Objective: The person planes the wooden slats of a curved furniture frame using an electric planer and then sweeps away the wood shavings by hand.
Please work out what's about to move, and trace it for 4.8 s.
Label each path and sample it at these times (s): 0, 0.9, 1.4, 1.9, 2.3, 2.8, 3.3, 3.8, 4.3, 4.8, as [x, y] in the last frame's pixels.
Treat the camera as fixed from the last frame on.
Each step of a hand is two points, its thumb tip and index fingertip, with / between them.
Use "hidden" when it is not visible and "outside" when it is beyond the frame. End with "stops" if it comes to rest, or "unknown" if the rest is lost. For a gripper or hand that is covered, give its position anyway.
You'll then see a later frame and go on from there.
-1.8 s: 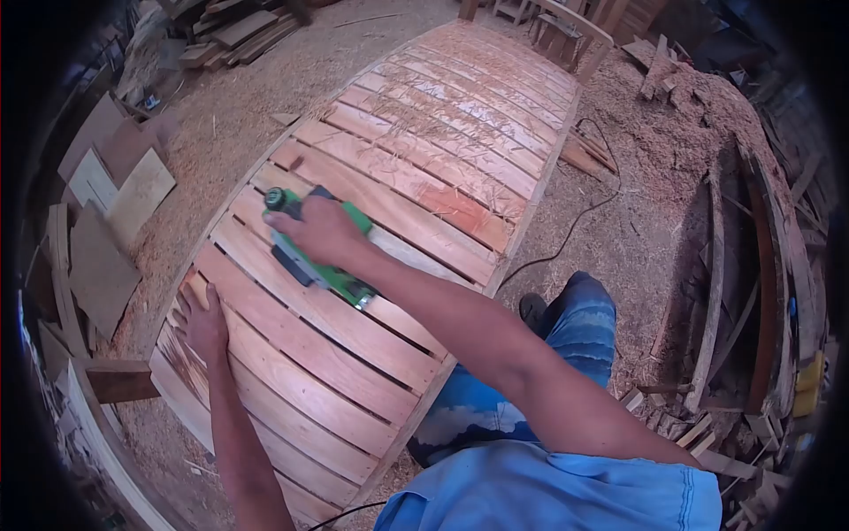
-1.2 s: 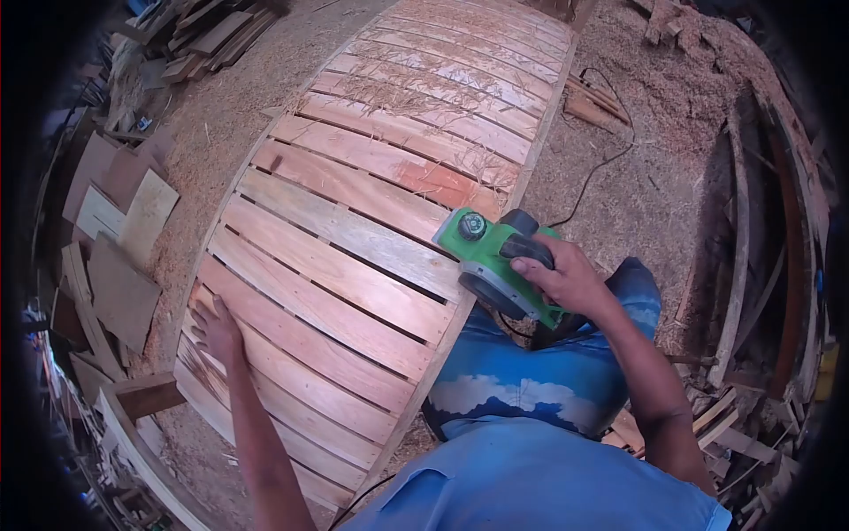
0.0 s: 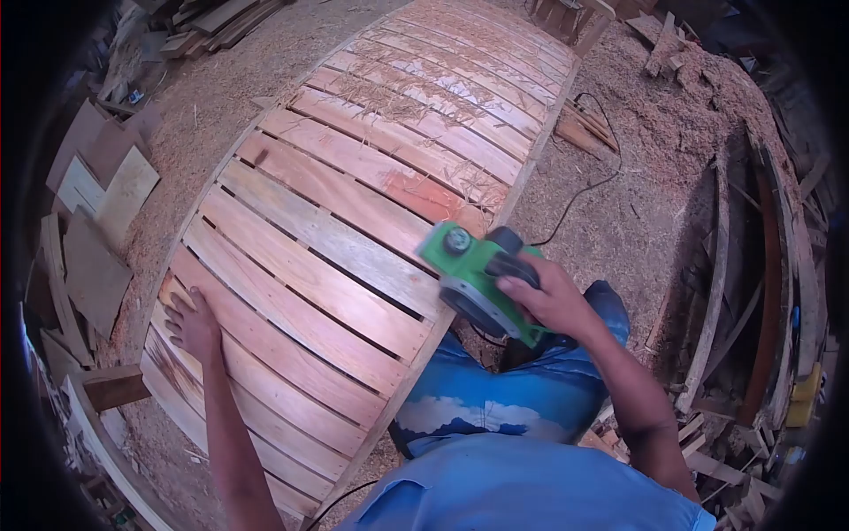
green electric planer: [486, 280] [297, 177] [373, 210] [464, 272] [359, 203] [283, 154] [397, 267] [407, 244] [420, 246] [392, 444]
right hand: [497, 283]/[503, 279] [273, 140]/[306, 163] [348, 181]/[377, 191] [473, 283]/[488, 278] [330, 186]/[363, 197] [244, 118]/[271, 132] [386, 229]/[402, 241] [404, 241]/[417, 239] [431, 231]/[436, 223] [396, 427]/[394, 408]

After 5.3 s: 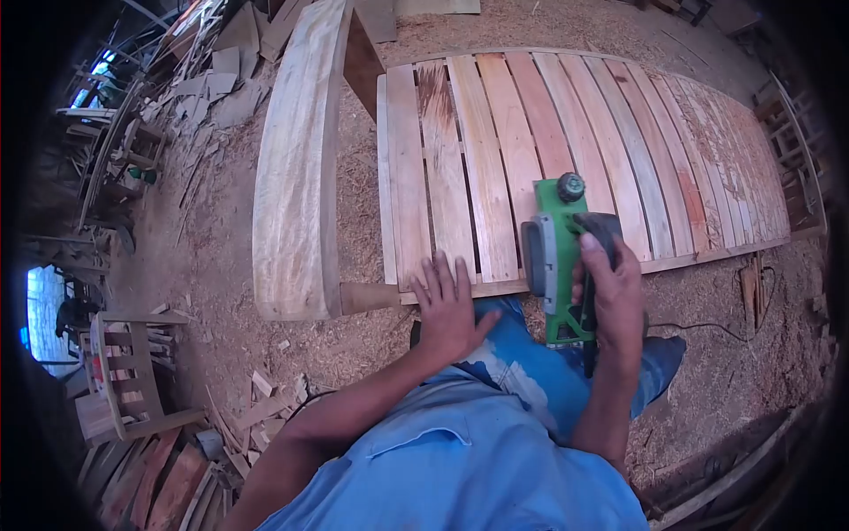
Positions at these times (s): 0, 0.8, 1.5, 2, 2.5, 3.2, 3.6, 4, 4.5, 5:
green electric planer: [566, 259] [441, 308] [424, 271] [406, 214] [388, 144] [415, 225] [393, 195] [386, 118] [408, 193] [420, 266]
left hand: [496, 309]/[456, 260] [280, 91]/[269, 103] [358, 30]/[333, 12] [361, 29]/[336, 13] [362, 29]/[335, 9] [361, 30]/[337, 11] [362, 30]/[336, 9] [361, 30]/[335, 9] [350, 29]/[333, 18] [350, 28]/[334, 17]
right hand: [584, 234]/[580, 241] [422, 340]/[452, 327] [411, 295]/[440, 291] [383, 230]/[418, 229] [362, 123]/[391, 138] [399, 239]/[431, 242] [365, 207]/[403, 213] [358, 97]/[384, 117] [385, 179]/[414, 183] [413, 299]/[443, 283]

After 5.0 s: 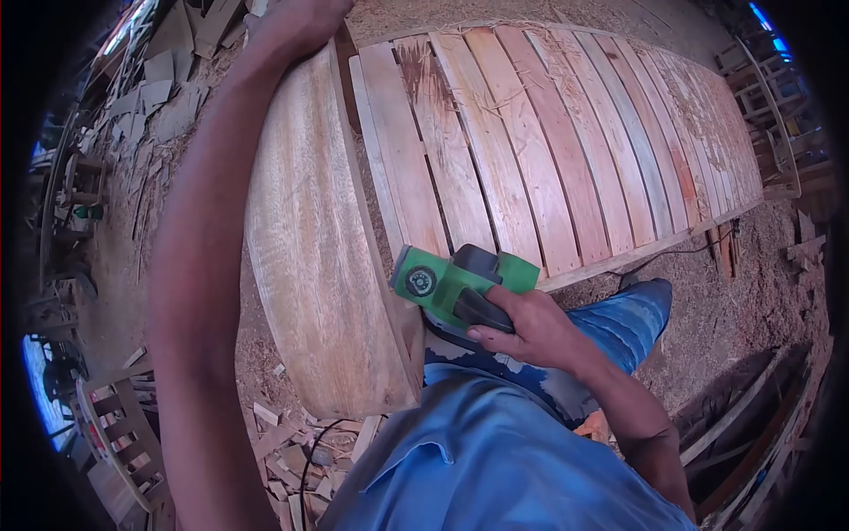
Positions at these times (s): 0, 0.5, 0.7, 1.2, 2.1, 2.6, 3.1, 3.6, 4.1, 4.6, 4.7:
green electric planer: [464, 295] [456, 272] [458, 267] [421, 157] [478, 307] [447, 262] [403, 134] [426, 188] [460, 287] [419, 212] [410, 183]
right hand: [469, 337]/[488, 308] [463, 315]/[486, 285] [465, 313]/[487, 282] [396, 160]/[428, 163] [473, 340]/[490, 314] [435, 289]/[463, 274] [370, 101]/[402, 121] [395, 164]/[420, 164] [464, 324]/[483, 298] [400, 231]/[433, 221] [384, 189]/[418, 185]

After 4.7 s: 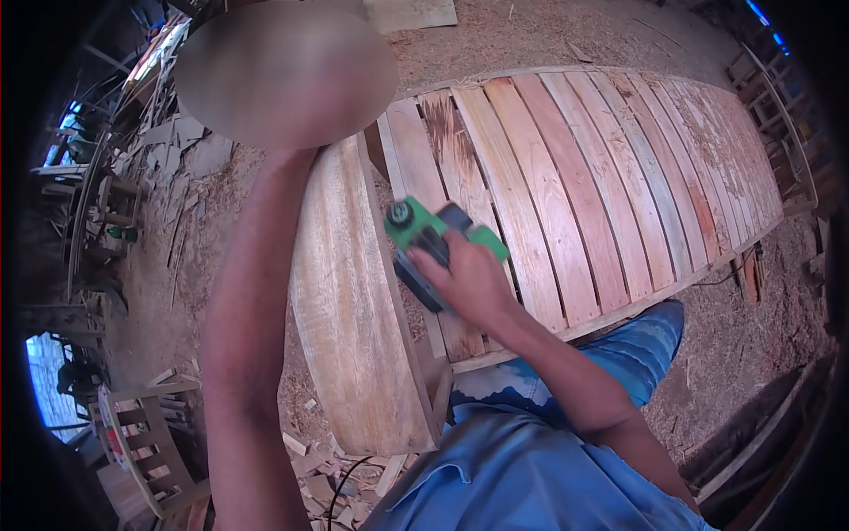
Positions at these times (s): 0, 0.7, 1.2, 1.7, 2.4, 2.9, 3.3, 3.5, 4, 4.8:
green electric planer: [436, 248] [465, 269] [484, 274] [444, 176] [530, 362] [505, 250] [477, 151] [470, 120] [525, 251] [529, 221]
right hand: [413, 256]/[444, 248] [448, 279]/[471, 266] [465, 284]/[489, 284] [413, 138]/[449, 154] [521, 388]/[538, 380] [493, 236]/[516, 251] [459, 108]/[482, 136] [447, 73]/[474, 100] [519, 221]/[534, 227] [528, 195]/[536, 215]

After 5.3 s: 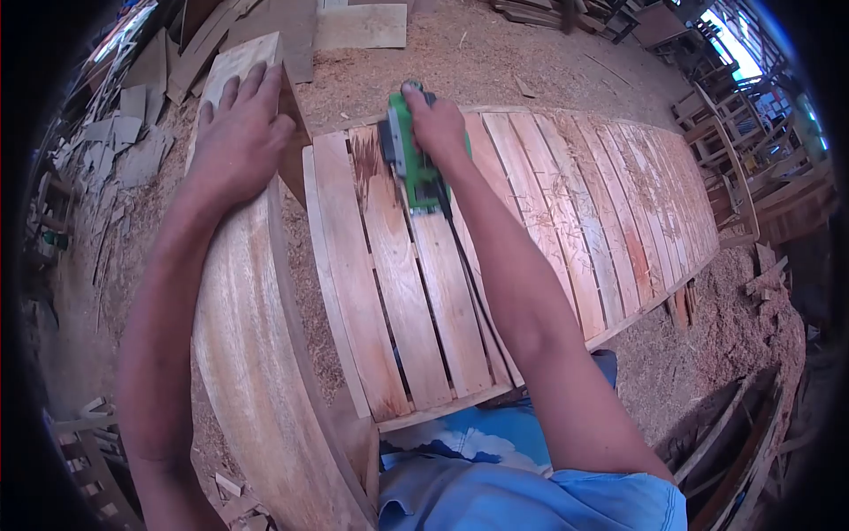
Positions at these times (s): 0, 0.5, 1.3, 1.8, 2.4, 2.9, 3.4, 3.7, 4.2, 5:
green electric planer: [418, 149] [485, 373] [437, 230] [407, 138] [481, 400] [472, 352] [431, 221] [416, 168] [407, 150] [433, 382]
right hand: [405, 90]/[418, 124] [486, 380]/[492, 369] [433, 188]/[443, 211] [395, 76]/[406, 119] [483, 408]/[489, 397] [471, 353]/[481, 360] [428, 175]/[437, 204] [406, 111]/[419, 150] [395, 88]/[405, 125] [421, 400]/[442, 397]

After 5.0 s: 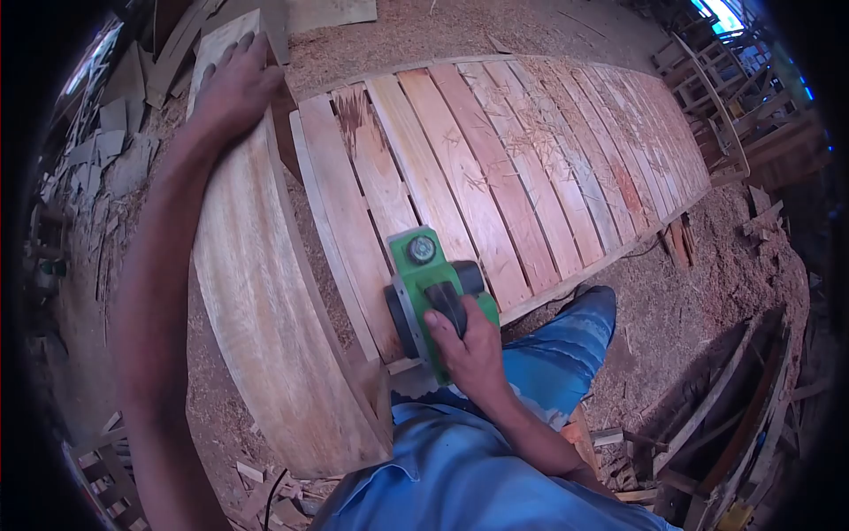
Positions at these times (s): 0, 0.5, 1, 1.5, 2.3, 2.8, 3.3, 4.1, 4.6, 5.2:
green electric planer: [435, 299] [394, 182] [452, 191] [528, 304] [441, 99] [435, 97] [518, 324] [441, 137] [414, 74] [539, 307]
right hand: [425, 315]/[447, 316] [369, 143]/[396, 165] [432, 149]/[448, 167] [535, 316]/[538, 324] [434, 51]/[443, 90] [425, 47]/[435, 79] [526, 342]/[528, 345] [437, 95]/[448, 122] [402, 23]/[411, 59] [552, 320]/[551, 325]

